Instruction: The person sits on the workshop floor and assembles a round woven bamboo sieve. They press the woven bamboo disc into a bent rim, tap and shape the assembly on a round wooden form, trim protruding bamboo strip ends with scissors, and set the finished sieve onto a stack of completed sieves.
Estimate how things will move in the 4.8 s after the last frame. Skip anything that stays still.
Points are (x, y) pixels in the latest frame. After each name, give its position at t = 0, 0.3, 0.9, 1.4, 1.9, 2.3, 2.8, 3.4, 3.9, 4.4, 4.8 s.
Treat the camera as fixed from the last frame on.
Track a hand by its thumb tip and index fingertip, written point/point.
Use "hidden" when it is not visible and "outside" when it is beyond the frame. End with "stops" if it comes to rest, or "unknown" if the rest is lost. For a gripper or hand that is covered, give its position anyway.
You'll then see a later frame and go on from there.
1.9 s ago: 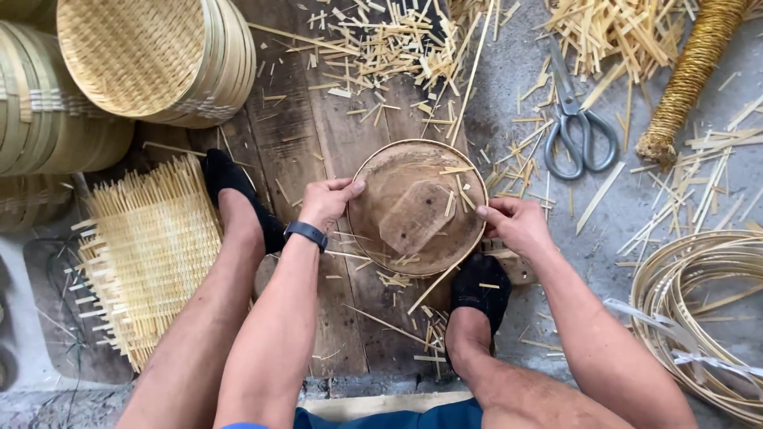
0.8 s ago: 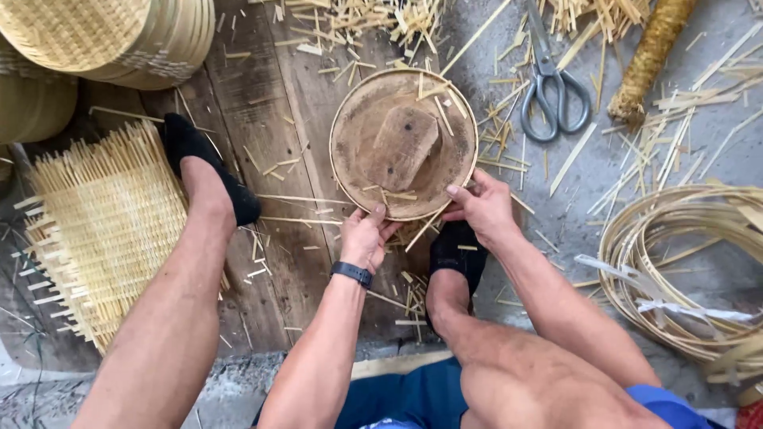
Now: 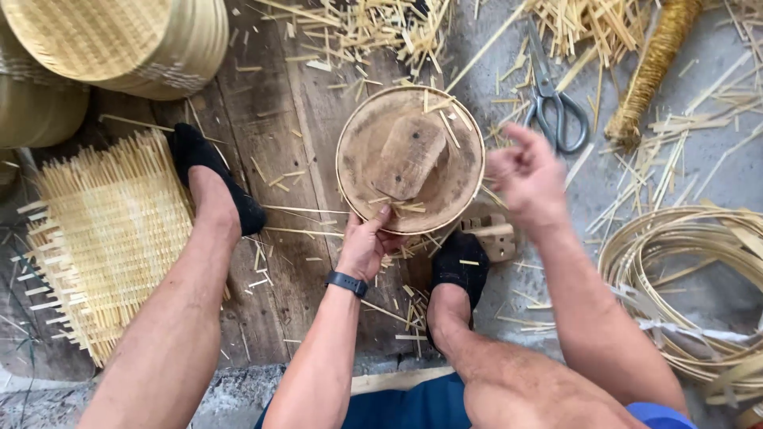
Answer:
round wooden form: (410, 160) (410, 132) (413, 165) (447, 190) (438, 180) (416, 179) (389, 179) (357, 178) stops
round woven bamboo sieve: (411, 232) (384, 114) (400, 133) (330, 141) (317, 137) (364, 154) (360, 142) outside outside (55, 18) (55, 18)
square woven bamboo mat: (113, 238) (113, 238) (113, 238) (113, 238) (113, 238) (113, 238) (113, 238) (113, 238) (113, 238) (113, 238) (129, 238)
left hand: (385, 208)/(378, 197) (373, 205)/(351, 162) (384, 150)/(377, 124) (288, 108)/(297, 106) (213, 96)/(241, 96) (294, 94)/(310, 96) (390, 227)/(400, 197) (87, 61)/(95, 38) (104, 68)/(117, 50) (181, 220)/(121, 188) (189, 243)/(151, 240)
right hand: (485, 155)/(499, 121) (430, 139)/(445, 120) (402, 179)/(410, 158) (475, 195)/(449, 174) (502, 186)/(470, 172) (439, 219)/(440, 195) (421, 248)/(415, 233) (422, 248)/(415, 240) stops

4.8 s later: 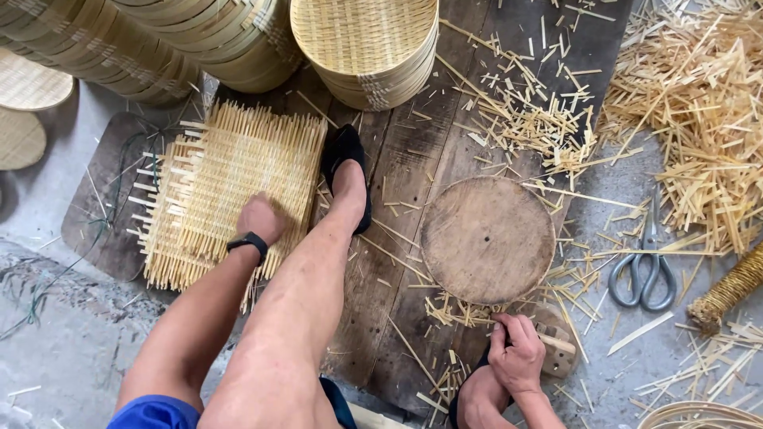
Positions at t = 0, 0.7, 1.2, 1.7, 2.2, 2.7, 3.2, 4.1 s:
square woven bamboo mat: (250, 188) (275, 197) (254, 199) (500, 253) (492, 234) (495, 229) (479, 226) (511, 243)
left hand: (293, 217)/(263, 198) (253, 226)/(251, 223) (178, 212)/(180, 197) (415, 307)/(441, 296) (429, 226)/(420, 214) (471, 274)/(439, 266) (465, 283)/(462, 281) (596, 354)/(590, 332)
right hand: (500, 326)/(496, 317) (501, 327)/(498, 319) (501, 327)/(498, 319) (604, 275)/(559, 264) (540, 261)/(547, 251) (543, 259)/(555, 249) outside outside

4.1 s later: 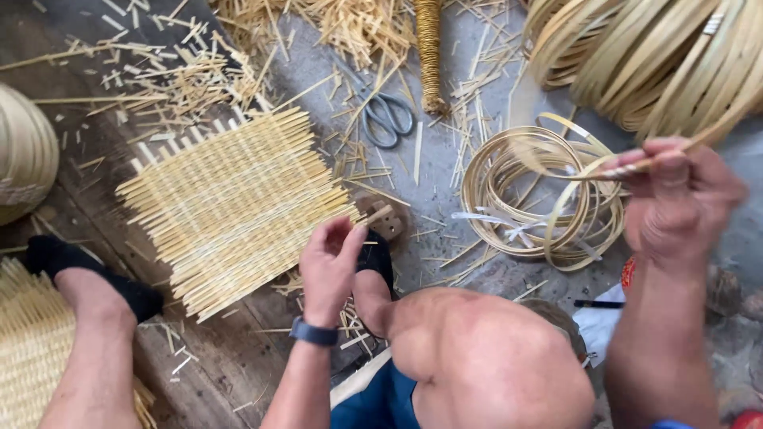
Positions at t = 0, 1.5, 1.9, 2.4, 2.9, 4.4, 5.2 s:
bent bamboo rim hoop: (632, 161) (190, 119) (259, 209) (264, 222) (262, 213) (252, 212) (254, 213)
left hand: (363, 233)/(351, 223) (15, 196)/(82, 199) (113, 161)/(122, 196) (190, 241)/(185, 239) (197, 245)/(193, 241) (205, 177)/(192, 165) (220, 154)/(222, 158)
right hand: (639, 161)/(626, 159) (317, 31)/(306, 72) (279, 95)/(289, 129) (318, 187)/(316, 170) (316, 182)/(315, 171) (256, 278)/(232, 225) (232, 152)/(229, 149)

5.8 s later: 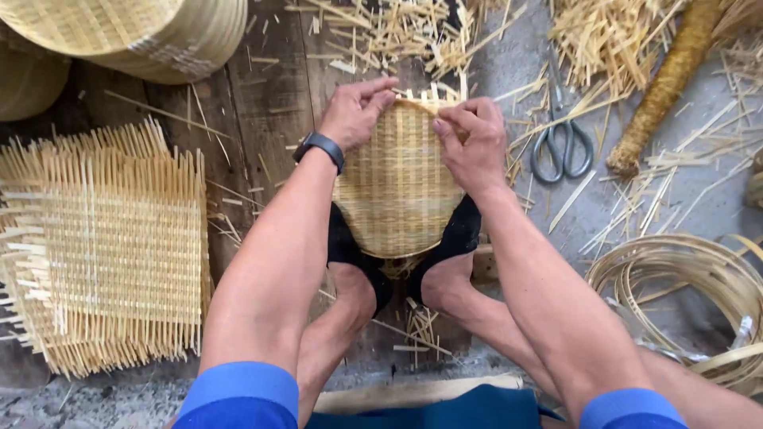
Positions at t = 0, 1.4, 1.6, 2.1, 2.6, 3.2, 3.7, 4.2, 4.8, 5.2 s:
square woven bamboo mat: (397, 179) (403, 192) (401, 183) (396, 194) (391, 196) (385, 180) (389, 193) (390, 199) (399, 195) (442, 160)
bent bamboo rim hoop: (397, 179) (401, 195) (401, 184) (399, 190) (394, 191) (391, 184) (393, 187) (393, 200) (398, 193) (431, 111)
left hand: (391, 98)/(394, 87) (398, 100)/(392, 103) (381, 96)/(375, 77) (349, 116)/(342, 126) (342, 113)/(336, 127) (322, 123)/(331, 147) (329, 130)/(320, 139) (364, 134)/(355, 125) (382, 115)/(368, 125) (416, 130)/(381, 103)
right hand: (440, 119)/(444, 110) (424, 97)/(429, 101) (393, 97)/(403, 102) (376, 94)/(394, 107) (355, 99)/(375, 103) (342, 104)/(362, 110) (357, 110)/(371, 94) (409, 98)/(408, 116) (453, 108)/(449, 110) (748, 112)/(747, 132)

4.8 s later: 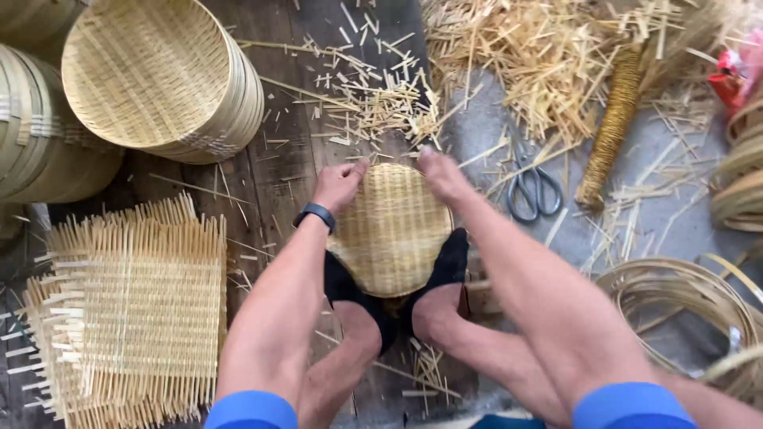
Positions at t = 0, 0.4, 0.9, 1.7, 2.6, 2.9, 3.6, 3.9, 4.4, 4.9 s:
round wooden form: hidden hidden (373, 216) (402, 196) (412, 206) (412, 207) (402, 211) (401, 213) (407, 209) (409, 220)
square woven bamboo mat: (389, 230) (402, 167) (418, 225) (480, 192) (454, 254) (439, 275) (403, 290) (342, 214) (346, 259) (330, 226)
bent bamboo rim hoop: (389, 230) (405, 157) (372, 216) (400, 196) (409, 206) (408, 207) (399, 211) (397, 213) (404, 209) (406, 220)
grey metal scissors: (527, 170) (527, 170) (515, 167) (547, 208) (489, 177) (492, 176) (459, 171) (485, 180) (477, 173) (466, 170)
left hand: (367, 164)/(356, 173) (395, 173)/(364, 154) (405, 243)/(356, 195) (417, 251)/(424, 191) (424, 229)/(406, 165) (415, 237)/(418, 172) (425, 232)/(403, 186) (417, 246)/(416, 193) (433, 242)/(407, 176) (413, 260)/(428, 194)
right hand: (427, 151)/(425, 153) (658, 132)/(664, 147) (510, 197)/(533, 176) (522, 228)/(524, 235) (490, 184)/(508, 173) (505, 182)/(514, 178) (469, 186)/(490, 168) (494, 186)/(505, 176) (487, 181)/(504, 170) (480, 183)/(500, 167)

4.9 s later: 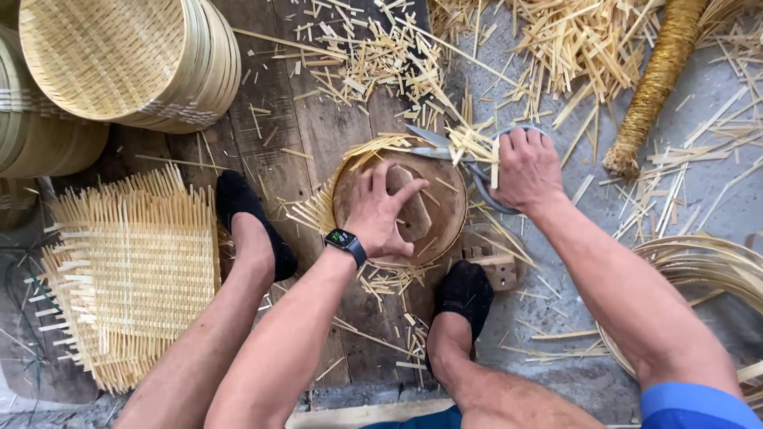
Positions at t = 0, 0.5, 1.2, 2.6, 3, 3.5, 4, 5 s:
round wooden form: (402, 207) (408, 203) (400, 200) (398, 198) (398, 201) (416, 205) (419, 207) (418, 197)
square woven bamboo mat: (320, 210) (330, 187) (346, 147) (436, 135) hidden hidden hidden hidden
bent bamboo rim hoop: (399, 207) (406, 203) (398, 200) (396, 198) (395, 201) (416, 203) (418, 204) (418, 197)
grey metal scissors: (467, 156) (473, 152) (484, 160) (485, 162) (514, 152) (541, 131) stops
left hand: (405, 249)/(423, 180) (433, 225)/(392, 156) (415, 239)/(414, 161) (417, 242)/(412, 187) (406, 253)/(416, 198) (414, 139)/(403, 124) (415, 139)/(409, 141) (353, 211)/(363, 216)
right hand: (487, 170)/(510, 153) (497, 166)/(511, 148) (509, 169)/(520, 158) (501, 173)/(515, 161) (519, 163)/(536, 165) (467, 184)/(473, 176) (463, 182)/(470, 177) (470, 222)/(461, 226)

